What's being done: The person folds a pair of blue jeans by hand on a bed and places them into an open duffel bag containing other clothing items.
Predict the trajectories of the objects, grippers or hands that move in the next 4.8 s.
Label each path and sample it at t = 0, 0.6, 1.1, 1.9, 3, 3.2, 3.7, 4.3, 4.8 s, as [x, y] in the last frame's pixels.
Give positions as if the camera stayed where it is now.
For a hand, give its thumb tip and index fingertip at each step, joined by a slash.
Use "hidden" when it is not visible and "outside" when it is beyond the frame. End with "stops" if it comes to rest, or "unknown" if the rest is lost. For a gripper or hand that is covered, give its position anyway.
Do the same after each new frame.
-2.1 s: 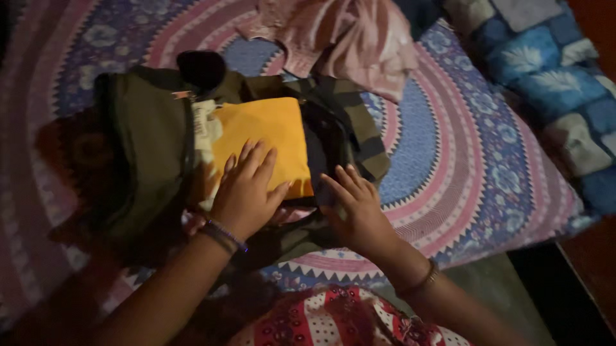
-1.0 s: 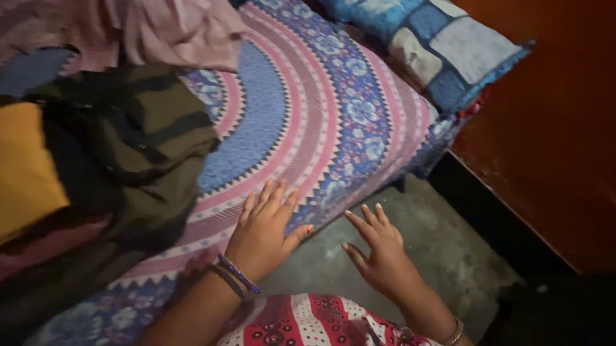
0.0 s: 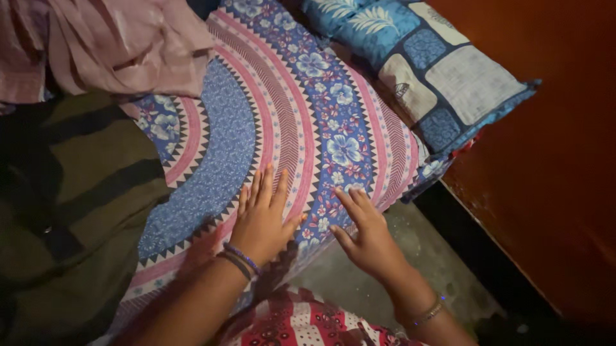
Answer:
blue jeans: hidden hidden hidden outside [286, 29] [291, 36] [321, 100] [318, 119] [319, 102]
dark navy garment: [202, 6] [202, 6] [202, 6] [202, 6] [274, 66] [297, 78] [263, 71] [272, 63] [210, 21]
left hand: [304, 216]/[283, 169] [294, 131]/[274, 95] [278, 84]/[258, 66] [270, 69]/[258, 59] [274, 41]/[256, 36] [265, 43]/[255, 48] [247, 76]/[237, 79] [249, 66]/[237, 55] [264, 79]/[226, 62]
right hand: [332, 228]/[339, 190] [324, 139]/[323, 111] [304, 71]/[302, 59] [231, 23]/[233, 40] [328, 99]/[324, 109] [338, 114]/[337, 121] [338, 159]/[340, 158] [340, 144]/[347, 148] [330, 124]/[350, 81]

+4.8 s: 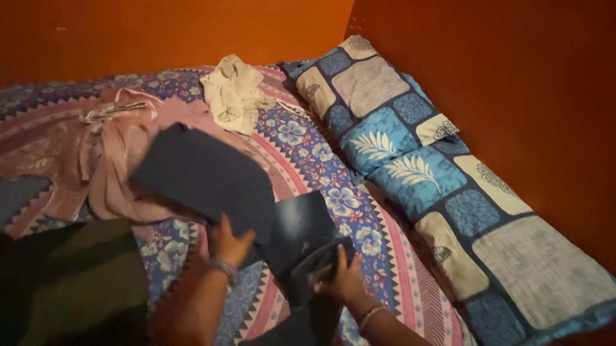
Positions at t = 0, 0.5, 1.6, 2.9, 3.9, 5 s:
blue jeans: [310, 258] [307, 259] outside outside outside outside
dark navy garment: [210, 183] [222, 195] stops
left hand: [254, 232]/[223, 211] [268, 305]/[259, 281] outside outside outside outside
right hand: [315, 288]/[344, 243] [329, 280]/[335, 264] outside outside outside outside

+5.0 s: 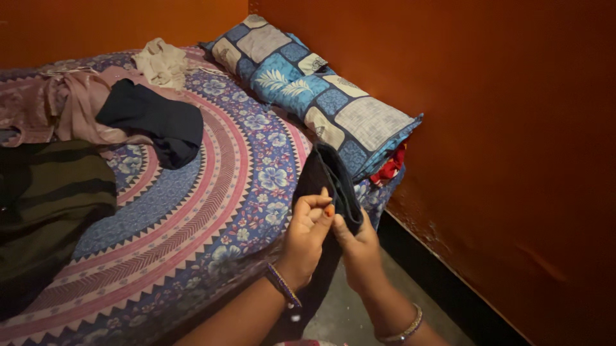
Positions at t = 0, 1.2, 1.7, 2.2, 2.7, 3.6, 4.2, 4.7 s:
blue jeans: [327, 192] [319, 234] [292, 188] [256, 206] [215, 212] [240, 151] [299, 161] [288, 157]
left hand: [329, 211]/[329, 202] [294, 209]/[316, 205] [336, 245]/[350, 246] [181, 220]/[207, 202] [68, 220]/[99, 196] [183, 150]/[194, 147] [253, 208]/[254, 210] [230, 237]/[233, 234]
right hand: [334, 218]/[338, 201] [348, 200]/[344, 193] [321, 155]/[305, 152] [374, 159]/[354, 150] [367, 152]/[356, 145] [353, 105]/[345, 101] [393, 105]/[411, 105] [261, 191]/[252, 166]

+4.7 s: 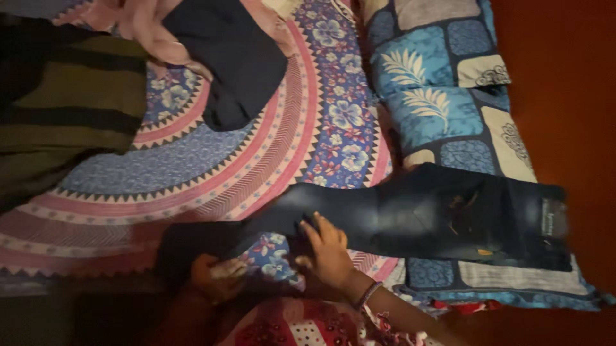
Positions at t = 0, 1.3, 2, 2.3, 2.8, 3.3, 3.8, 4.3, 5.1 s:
blue jeans: [361, 219] [345, 208] [353, 209] [359, 206] [354, 202] [353, 209] [357, 204] [361, 211] [429, 218]
left hand: [239, 262]/[247, 252] [172, 183]/[183, 178] [189, 194]/[182, 194] [198, 192]/[191, 192] [175, 205]/[172, 200] [190, 189]/[186, 196] [186, 201]/[173, 194] [206, 195]/[196, 188] [339, 248]/[344, 215]
right hand: [298, 257]/[307, 218] [289, 231]/[287, 197] [289, 244]/[289, 220] [286, 248]/[282, 235] [298, 251]/[290, 234] [298, 233]/[298, 223] [293, 245]/[290, 237] [277, 213]/[280, 205] [356, 209]/[356, 205]

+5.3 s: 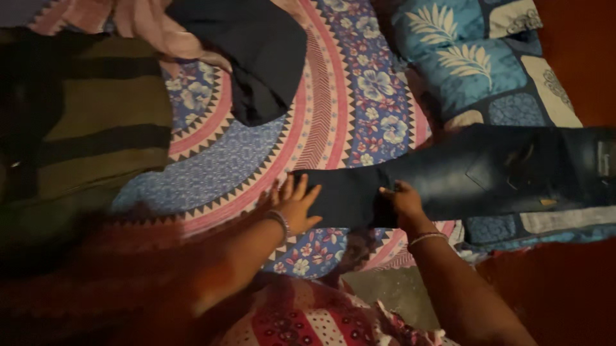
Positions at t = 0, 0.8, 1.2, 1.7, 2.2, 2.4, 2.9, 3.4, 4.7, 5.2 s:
blue jeans: [448, 181] [449, 175] [433, 178] [405, 182] [334, 193] [340, 188] [378, 187] [377, 196] [349, 186] [355, 171]
left hand: [322, 221]/[321, 186] [311, 213]/[307, 182] [297, 198]/[282, 195] [263, 183]/[259, 180] [201, 183]/[196, 180] [227, 173]/[222, 168] [353, 227]/[351, 202] [316, 239]/[315, 191] [292, 170]/[283, 161] [369, 187]/[351, 162]
right hand: [381, 189]/[383, 187] [339, 210]/[351, 188] [341, 221]/[353, 200] [324, 220]/[333, 198] [287, 216]/[299, 206] [288, 186]/[288, 194] [361, 198]/[360, 193] [366, 202]/[378, 192] [320, 196]/[327, 183] [395, 176]/[365, 174]

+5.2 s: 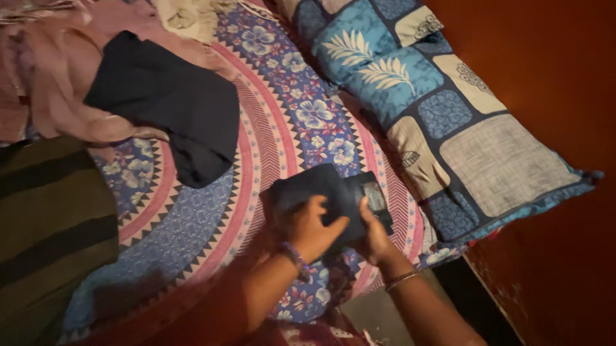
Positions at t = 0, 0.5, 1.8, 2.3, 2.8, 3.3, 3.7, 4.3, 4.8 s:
blue jeans: [327, 207] [327, 206] [319, 217] [325, 217] [303, 251] [268, 318] outside outside outside
left hand: [344, 220]/[321, 199] [334, 252]/[323, 208] [283, 223]/[280, 220] [291, 227]/[283, 230] [261, 253]/[239, 248] outside/[191, 313] outside outside outside
right hand: [367, 200]/[340, 204] [377, 210]/[374, 206] [362, 203]/[360, 211] [367, 208]/[358, 217] [353, 250]/[341, 255] [344, 315]/[326, 308] outside outside outside

